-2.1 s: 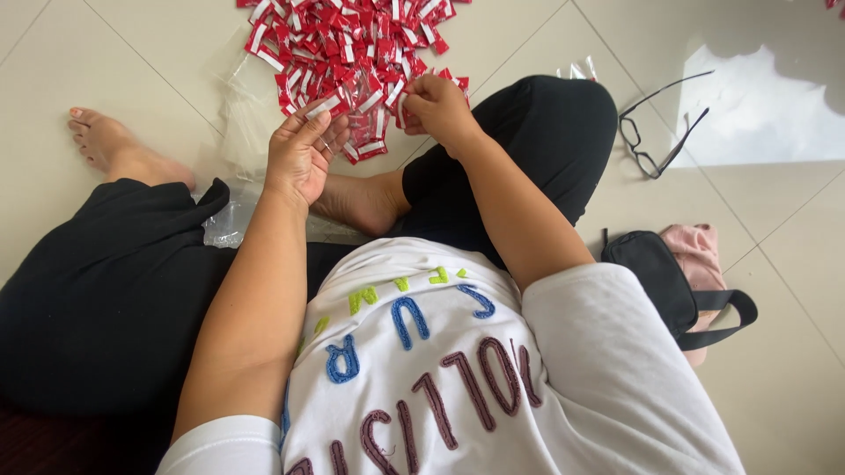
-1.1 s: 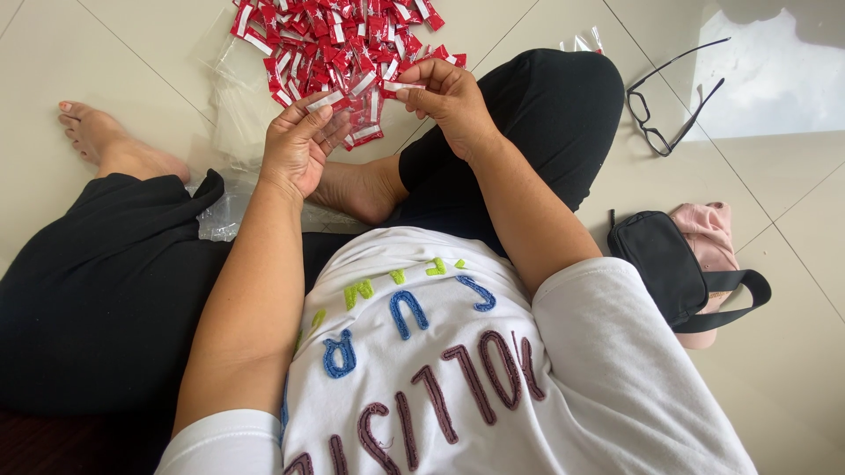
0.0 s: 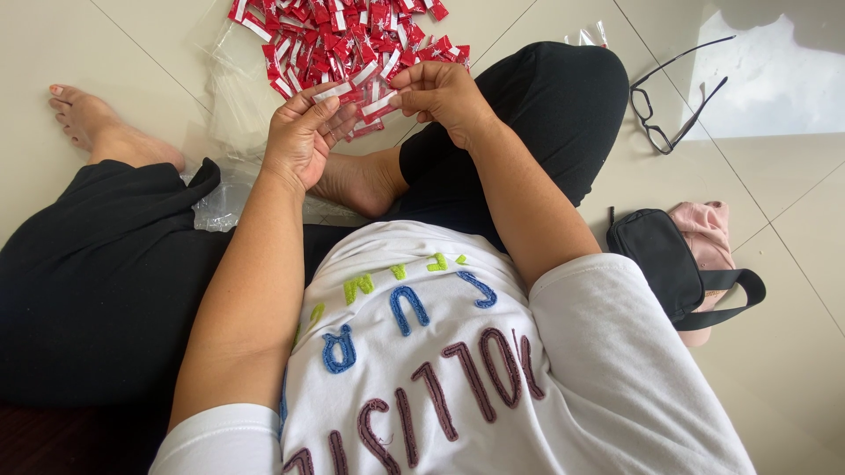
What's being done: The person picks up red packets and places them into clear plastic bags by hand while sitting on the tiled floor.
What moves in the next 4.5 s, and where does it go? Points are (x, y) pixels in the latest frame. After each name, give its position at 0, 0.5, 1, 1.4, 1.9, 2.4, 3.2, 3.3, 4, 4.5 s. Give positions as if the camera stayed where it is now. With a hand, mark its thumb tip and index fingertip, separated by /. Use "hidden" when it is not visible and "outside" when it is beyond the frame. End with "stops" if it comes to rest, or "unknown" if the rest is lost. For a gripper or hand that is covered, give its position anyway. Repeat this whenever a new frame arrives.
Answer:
clear plastic bag with red packets: (353, 100) (358, 107) (361, 107) (336, 92) (322, 83) (320, 81) (334, 92) stops
red packet with white stripe: (379, 106) (371, 121) (358, 114) (335, 99) (317, 94) (315, 95) (326, 102) stops
red packet with white stripe: hidden hidden hidden hidden hidden (394, 70) (381, 91) (372, 97) (396, 49) (383, 73)
left hand: (331, 101)/(330, 86) (342, 107)/(342, 92) (346, 108)/(347, 92) (317, 89)/(316, 73) (301, 85)/(297, 70) (299, 84)/(297, 72) (311, 89)/(310, 75) stops
right hand: (392, 91)/(396, 85) (379, 123)/(379, 114) (367, 121)/(382, 119) (369, 72)/(374, 82) (377, 100)/(369, 94) (386, 85)/(394, 54) (384, 91)/(387, 82) (382, 90)/(383, 88) (415, 44)/(412, 44) (399, 64)/(398, 64)

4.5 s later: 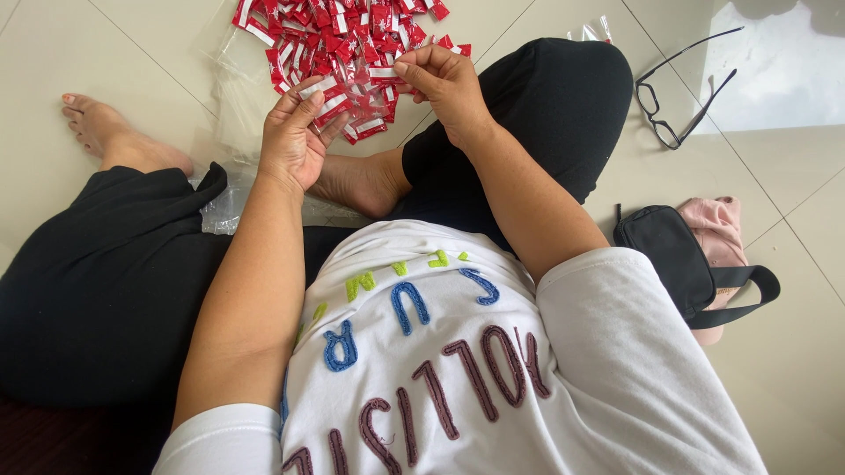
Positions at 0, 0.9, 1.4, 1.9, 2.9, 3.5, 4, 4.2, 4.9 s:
clear plastic bag with red packets: (338, 95) (334, 99) (339, 104) (344, 103) (354, 108) stops
red packet with white stripe: (330, 106) (326, 104) (329, 107) (335, 109) (348, 114) hidden hidden hidden hidden
red packet with white stripe: (385, 75) (381, 76) (368, 106) (366, 111) (364, 127) stops
left hand: (317, 95)/(316, 80) (313, 92)/(311, 77) (304, 91)/(313, 78) (333, 130)/(324, 80) (338, 131)/(341, 84) (354, 112)/(348, 84) (354, 111)/(347, 84) (354, 109)/(353, 90) (348, 110)/(349, 95)
right hand: (401, 66)/(400, 66) (398, 69)/(397, 67) (378, 103)/(379, 93) (383, 105)/(381, 97) (372, 133)/(378, 116) (370, 122)/(377, 112) (375, 125)/(379, 115) (373, 125)/(381, 115) (369, 109)/(374, 108)

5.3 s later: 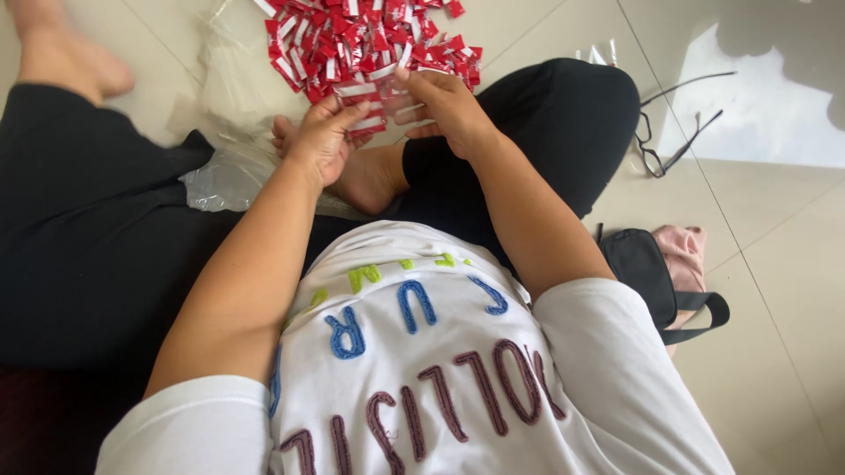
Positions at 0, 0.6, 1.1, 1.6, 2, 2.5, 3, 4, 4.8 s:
clear plastic bag with red packets: (372, 104) outside hidden hidden hidden hidden hidden hidden hidden
empty clear plastic bag: hidden hidden hidden hidden (175, 141) (188, 141) (206, 71) (393, 84) (410, 114)
left hand: (363, 107)/(362, 97) (237, 106)/(207, 102) (215, 143)/(186, 148) (170, 105)/(129, 110) (181, 126)/(138, 148) (170, 139)/(175, 152) (157, 35)/(155, 58) (382, 99)/(379, 98) (412, 116)/(407, 107)
right hand: (405, 72)/(395, 90) outside outside outside outside outside outside (409, 105)/(406, 94) (413, 106)/(413, 104)

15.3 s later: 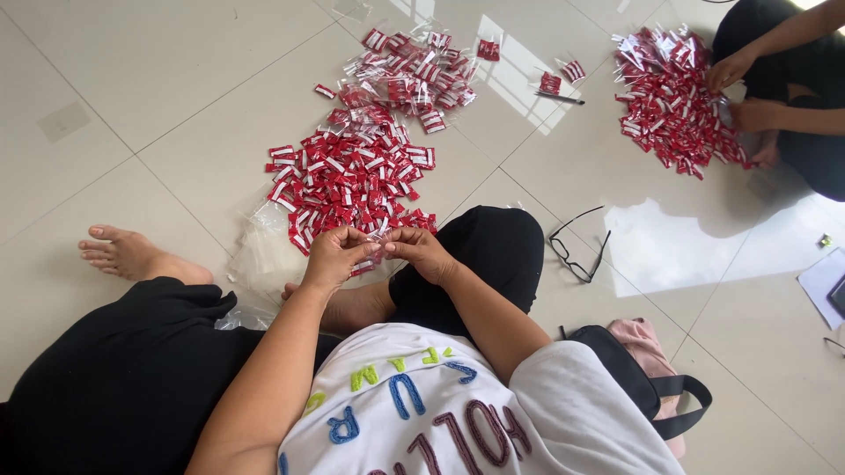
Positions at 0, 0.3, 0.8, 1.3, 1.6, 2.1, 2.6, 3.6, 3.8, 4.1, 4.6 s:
empty clear plastic bag: (379, 253) (375, 250) (364, 242) (351, 232) (373, 209) (379, 211) (379, 234) (379, 247) stops
left hand: (374, 250)/(369, 240) (380, 252)/(374, 234) (351, 234)/(348, 228) (330, 222)/(328, 217) (357, 207)/(355, 201) (362, 197)/(362, 193) (381, 238)/(381, 222) (380, 246)/(376, 231) (377, 244)/(377, 235) stops
right hand: (385, 247)/(383, 240) (382, 246)/(384, 242) (380, 243)/(383, 215) (800, 164)/(779, 111) (511, 115)/(514, 77) (680, 208)/(785, 131) (391, 222)/(401, 188) (386, 237)/(387, 232) (384, 240)/(386, 234) (380, 242)/(381, 233) (380, 247)/(381, 237)

